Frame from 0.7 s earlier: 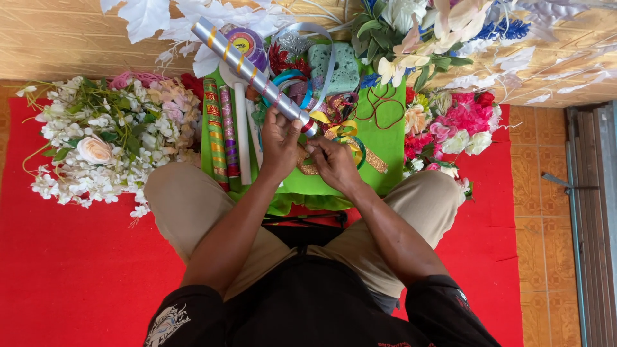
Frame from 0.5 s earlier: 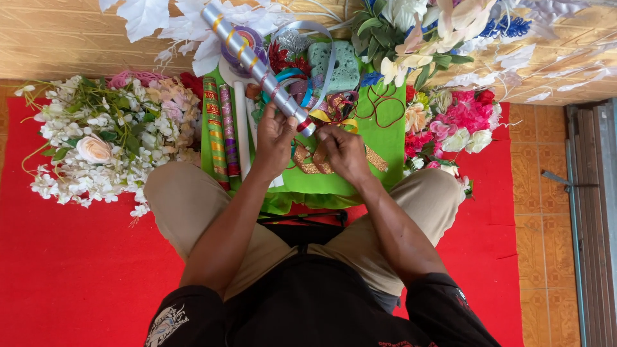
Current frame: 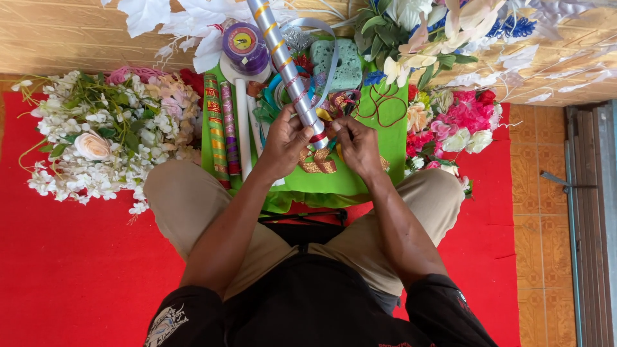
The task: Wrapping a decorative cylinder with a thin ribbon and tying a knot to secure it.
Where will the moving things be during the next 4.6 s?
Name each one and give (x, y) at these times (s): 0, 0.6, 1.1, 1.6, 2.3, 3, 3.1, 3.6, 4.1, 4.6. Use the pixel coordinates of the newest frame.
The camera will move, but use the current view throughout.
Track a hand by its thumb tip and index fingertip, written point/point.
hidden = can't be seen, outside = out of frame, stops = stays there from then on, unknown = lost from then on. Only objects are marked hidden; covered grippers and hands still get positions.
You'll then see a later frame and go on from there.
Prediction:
silver decorative cylinder with gold stripes: (288, 71) (255, 69) (266, 79) (263, 79) (260, 85) (259, 88) (258, 88) (240, 92) (253, 92) (257, 91)
thin dark red ribbon: (318, 137) (305, 120) (309, 130) (307, 127) (308, 124) (308, 122) (308, 125) (301, 120) (311, 123) (313, 124)
left hand: (312, 128)/(308, 108) (295, 114)/(285, 100) (304, 119)/(292, 106) (306, 118)/(294, 109) (303, 114)/(289, 109) (301, 114)/(288, 109) (302, 113)/(287, 107) (289, 110)/(274, 99) (300, 118)/(276, 94) (305, 119)/(285, 98)
right hand: (336, 123)/(331, 127) (332, 148)/(320, 117) (311, 140)/(311, 126) (313, 137)/(309, 128) (314, 136)/(305, 133) (314, 137)/(305, 135) (315, 134)/(310, 125) (305, 147)/(302, 142) (314, 141)/(310, 138) (316, 140)/(310, 138)

